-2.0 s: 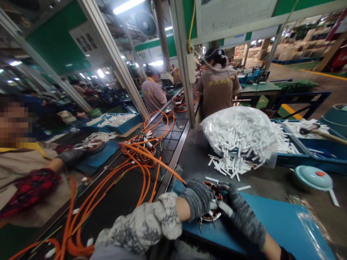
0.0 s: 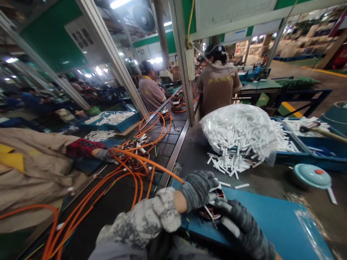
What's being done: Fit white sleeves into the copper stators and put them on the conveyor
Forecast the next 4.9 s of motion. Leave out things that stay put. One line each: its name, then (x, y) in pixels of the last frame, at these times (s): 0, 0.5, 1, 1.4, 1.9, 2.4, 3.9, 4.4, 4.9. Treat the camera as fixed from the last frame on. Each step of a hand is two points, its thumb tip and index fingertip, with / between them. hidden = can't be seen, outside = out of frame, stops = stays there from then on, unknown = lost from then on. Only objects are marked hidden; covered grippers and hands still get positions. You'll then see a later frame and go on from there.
copper stator with orange cable: (213, 204) (211, 206) (207, 211) (211, 212) (212, 199) (204, 193) (204, 186) (206, 189) (207, 191)
handful of white sleeves: hidden hidden hidden hidden hidden hidden hidden (286, 135) (292, 189)
left hand: (220, 197)/(219, 182) (217, 207)/(220, 192) (213, 211)/(214, 210) (224, 215)/(224, 200) (201, 217)/(215, 194) (203, 215)/(208, 197) (211, 207)/(213, 190) (218, 211)/(215, 194) (218, 211)/(216, 193)
right hand: (225, 218)/(216, 202) (219, 206)/(212, 202) (215, 208)/(207, 203) (221, 204)/(218, 194) (215, 225)/(211, 217) (216, 205)/(221, 219) unknown

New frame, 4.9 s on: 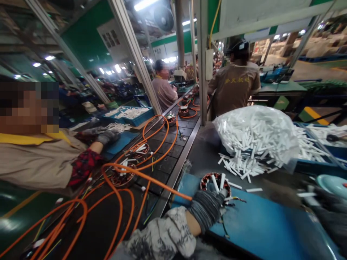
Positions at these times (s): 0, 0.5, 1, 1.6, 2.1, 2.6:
handful of white sleeves: (309, 196) (285, 193) stops
left hand: (226, 208)/(225, 191) (221, 200)/(222, 192) (223, 200)/(224, 194) (226, 200)/(224, 194) (227, 200)/(223, 194) (223, 204)/(223, 197)
right hand: (292, 187)/(286, 177) (267, 201)/(259, 185) (262, 204)/(245, 189) (250, 204)/(245, 196) (247, 203)/(240, 196) (228, 202)/(226, 198)

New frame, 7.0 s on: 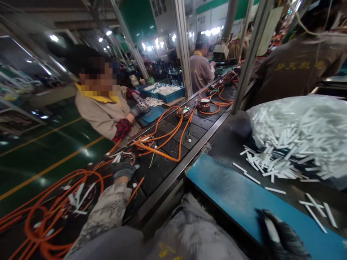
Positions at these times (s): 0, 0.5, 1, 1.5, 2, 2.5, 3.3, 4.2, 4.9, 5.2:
copper stator with orange cable: (124, 160) (149, 164) (249, 182) (254, 185) (254, 187) (245, 187) (242, 185) (241, 187) (247, 188) (246, 187)
left hand: (139, 164)/(131, 160) (144, 163)/(147, 161) (243, 182)/(245, 168) (245, 174)/(247, 172) (245, 180)/(238, 178) (247, 183)/(242, 181) (248, 189)/(244, 186) (251, 184)/(254, 174) (240, 187)/(247, 187) (241, 184)/(249, 179)
right hand: (268, 224)/(264, 213) (264, 222)/(261, 212) (263, 216)/(258, 207) (258, 195)/(252, 181) (259, 193)/(248, 179) (252, 191)/(244, 182) (248, 188)/(244, 189) (248, 201)/(242, 188) (254, 195)/(240, 184) (246, 192)/(236, 186)

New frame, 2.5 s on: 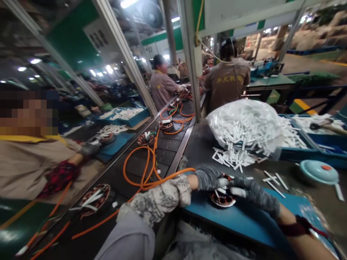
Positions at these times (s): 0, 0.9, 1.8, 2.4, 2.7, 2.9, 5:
copper stator with orange cable: (222, 192) (219, 192) (220, 193) (223, 193) (221, 194) (221, 194) (209, 184)
left hand: (225, 184)/(221, 184) (227, 191)/(224, 188) (228, 184)/(228, 172) (221, 192)/(226, 189) (220, 189)/(225, 181) (220, 191)/(223, 185) (222, 209)/(221, 181)
right hand: (230, 191)/(222, 186) (226, 190)/(225, 191) (231, 202)/(224, 191) (231, 196)/(219, 190) (225, 196)/(217, 193) (220, 193)/(220, 197) (242, 211)/(233, 199)

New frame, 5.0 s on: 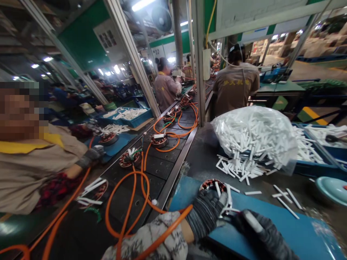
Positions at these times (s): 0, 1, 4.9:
copper stator with orange cable: (214, 195) (207, 180) hidden
left hand: (226, 223)/(226, 192) (211, 193)/(215, 187) (175, 166)/(177, 167)
right hand: (249, 229)/(239, 213) (264, 193)/(260, 186) (245, 230)/(239, 225)

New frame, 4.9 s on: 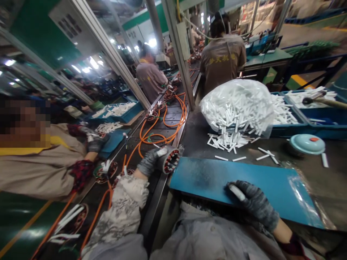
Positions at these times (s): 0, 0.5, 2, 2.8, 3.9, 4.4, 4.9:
copper stator with orange cable: (171, 160) (203, 163) (207, 174) stops
left hand: (167, 150)/(171, 151) (197, 150)/(201, 139) (208, 162)/(207, 166) (210, 171)/(206, 170) (216, 165)/(212, 160) (211, 171)/(212, 168) (212, 172)/(216, 160)
right hand: (231, 188)/(228, 186) (213, 183)/(211, 164) (217, 169)/(210, 165) (210, 170)/(208, 169) (219, 176)/(212, 170) (212, 173)/(203, 168) (209, 170)/(204, 168)

